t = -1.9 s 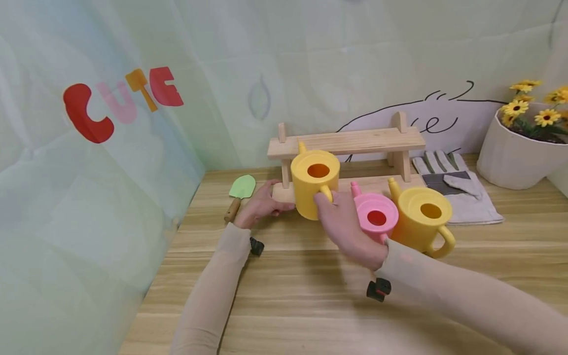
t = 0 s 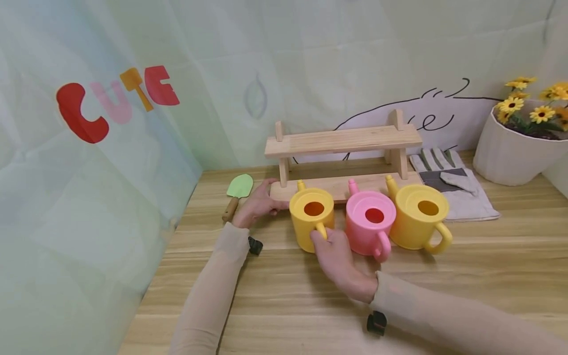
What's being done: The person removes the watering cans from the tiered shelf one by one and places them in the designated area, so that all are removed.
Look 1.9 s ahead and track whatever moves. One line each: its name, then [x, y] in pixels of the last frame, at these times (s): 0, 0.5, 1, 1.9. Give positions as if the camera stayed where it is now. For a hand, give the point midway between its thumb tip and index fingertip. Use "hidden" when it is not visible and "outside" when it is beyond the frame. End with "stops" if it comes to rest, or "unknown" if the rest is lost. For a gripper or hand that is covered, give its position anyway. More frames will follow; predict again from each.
right hand: [304, 239] [304, 243] [300, 246] [327, 234]

